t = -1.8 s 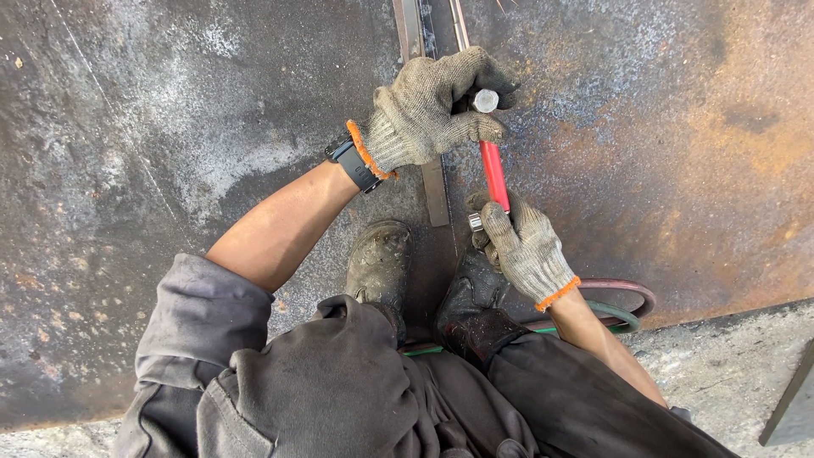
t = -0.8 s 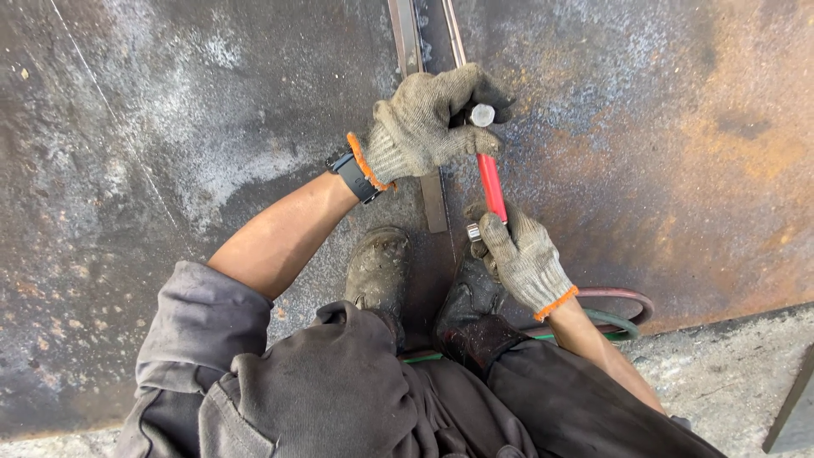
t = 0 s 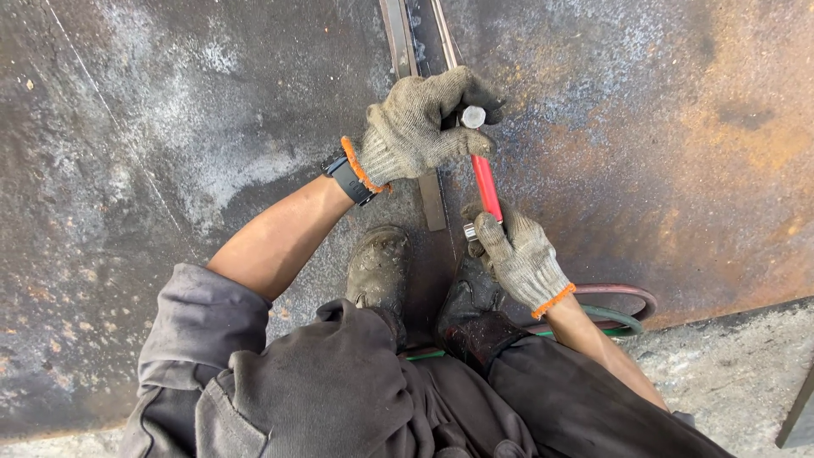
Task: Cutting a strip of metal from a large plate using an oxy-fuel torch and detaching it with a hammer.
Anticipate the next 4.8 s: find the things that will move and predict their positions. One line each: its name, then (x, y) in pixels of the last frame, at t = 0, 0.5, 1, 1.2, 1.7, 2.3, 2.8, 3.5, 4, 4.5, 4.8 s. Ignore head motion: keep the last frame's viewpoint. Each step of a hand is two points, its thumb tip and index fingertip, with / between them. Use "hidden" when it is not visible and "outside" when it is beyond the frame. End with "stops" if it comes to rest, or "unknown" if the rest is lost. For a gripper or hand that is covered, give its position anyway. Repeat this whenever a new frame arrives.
oxy-fuel cutting torch with red handle: (480, 162) (479, 165) (483, 165) (484, 165) (483, 162) (484, 167) (519, 172) (507, 167) (504, 174) (492, 169) (489, 165)
left hand: (491, 158)/(489, 99) (490, 160)/(484, 103) (494, 162)/(485, 107) (493, 160)/(483, 102) (497, 160)/(492, 105) (482, 144)/(496, 128) (514, 169)/(533, 108) (513, 165)/(522, 128) (514, 166)/(538, 117) (504, 158)/(525, 112) (501, 152)/(520, 109)
right hand: (477, 216)/(471, 214) (477, 220)/(470, 218) (479, 221)/(470, 218) (480, 221)/(472, 219) (481, 220)/(474, 221) (486, 224)/(490, 224) (484, 208)/(495, 200) (516, 229)/(509, 213) (500, 228)/(505, 225) (490, 226)/(493, 226) (487, 223)/(489, 222)

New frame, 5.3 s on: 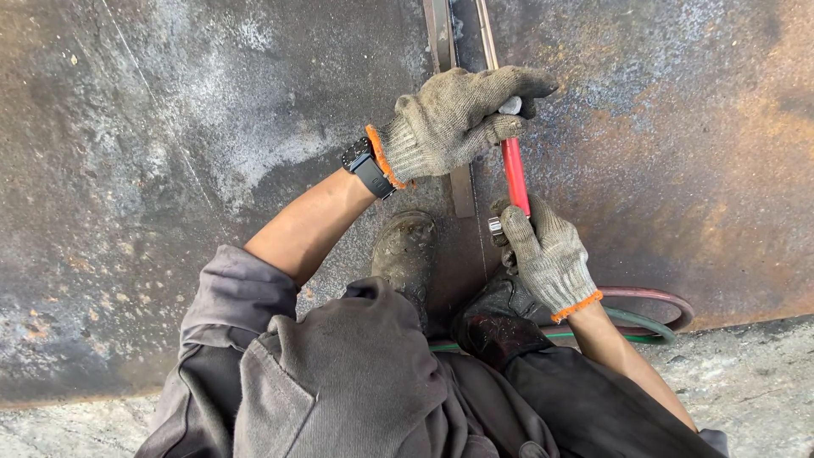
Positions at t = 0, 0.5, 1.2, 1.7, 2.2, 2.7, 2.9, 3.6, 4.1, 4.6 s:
left hand: (521, 123)/(545, 82) (521, 127)/(544, 82) (519, 124)/(541, 80) (518, 126)/(538, 81) (517, 133)/(528, 83) (521, 136)/(530, 86) (521, 137)/(528, 89) (520, 148)/(528, 91) stops

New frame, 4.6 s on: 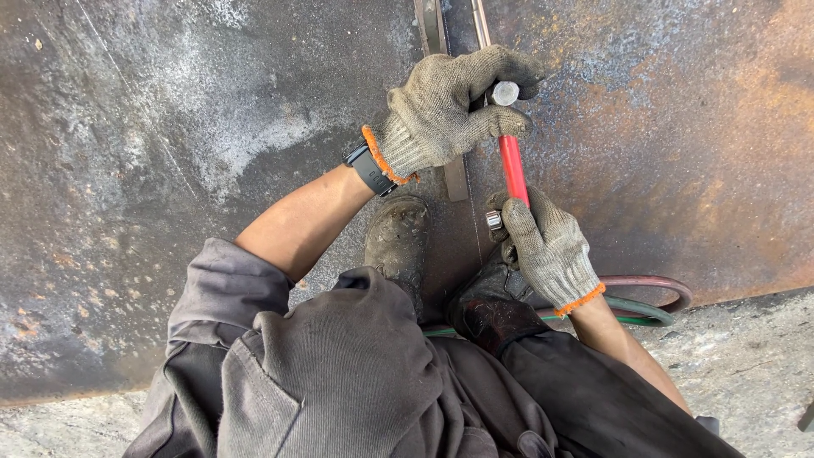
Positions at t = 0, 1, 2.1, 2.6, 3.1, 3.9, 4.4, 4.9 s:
oxy-fuel cutting torch with red handle: (507, 141) (506, 147) (509, 152) (509, 153) (509, 154) (511, 157) stops
left hand: (523, 133)/(526, 70) (524, 139)/(530, 78) (525, 143)/(528, 87) (525, 144)/(527, 87) (524, 143)/(530, 87) (525, 145)/(533, 88) (526, 145)/(535, 91) (526, 150)/(536, 94)
right hand: (507, 203)/(504, 201) (506, 208)/(510, 205) (508, 210)/(503, 209) (508, 212)/(508, 211) (508, 214)/(509, 210) (510, 216)/(513, 213) (510, 218)/(511, 214) (510, 221)/(518, 212)

